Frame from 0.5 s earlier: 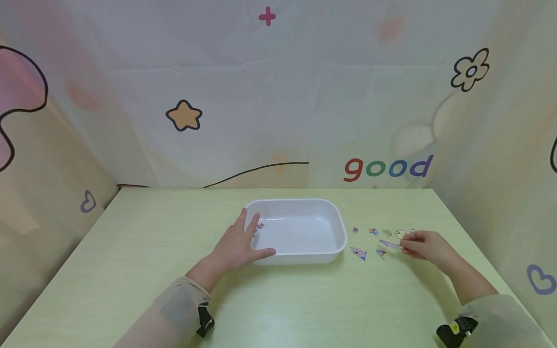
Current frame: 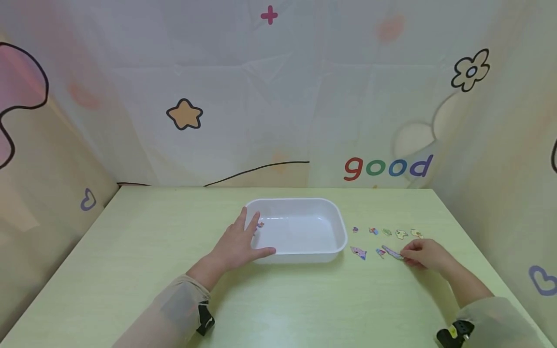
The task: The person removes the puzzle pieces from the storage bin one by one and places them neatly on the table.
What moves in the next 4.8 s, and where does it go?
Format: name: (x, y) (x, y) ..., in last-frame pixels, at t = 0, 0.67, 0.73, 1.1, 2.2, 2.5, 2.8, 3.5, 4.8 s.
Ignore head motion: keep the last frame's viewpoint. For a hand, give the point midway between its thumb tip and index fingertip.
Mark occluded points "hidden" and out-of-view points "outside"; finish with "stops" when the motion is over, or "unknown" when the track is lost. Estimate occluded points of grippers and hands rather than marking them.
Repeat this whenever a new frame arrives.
small pink-orange puzzle piece: (260, 224) (260, 224) (260, 224) (260, 224) (263, 224) (265, 229) (265, 234) (290, 229) (360, 225)
right hand: (397, 249) (373, 231) (366, 227) (325, 211) (268, 223) (268, 230) (270, 233) (292, 228) (359, 223)

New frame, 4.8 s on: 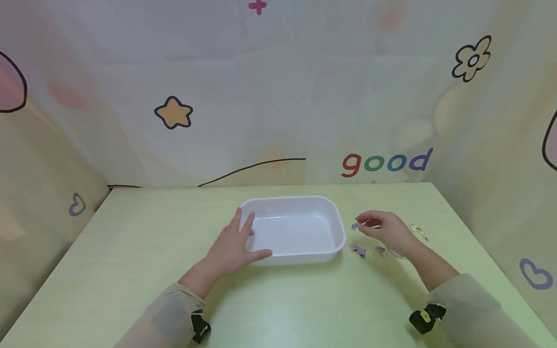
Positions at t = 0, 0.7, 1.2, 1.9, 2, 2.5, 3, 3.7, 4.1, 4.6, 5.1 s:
small pink-orange puzzle piece: (357, 224) (410, 241) (406, 247) (407, 248) (407, 248) (407, 248) (407, 248) (407, 248) (407, 248) (407, 248) hidden
small magenta-purple puzzle piece: (252, 233) (252, 233) (252, 233) (252, 233) (252, 233) (252, 233) (252, 233) (262, 242) (274, 243) (299, 233) (321, 226)
right hand: (356, 222) (403, 237) (399, 241) (363, 223) (354, 220) (294, 216) (262, 234) (267, 240) (279, 240) (303, 228) (327, 222)

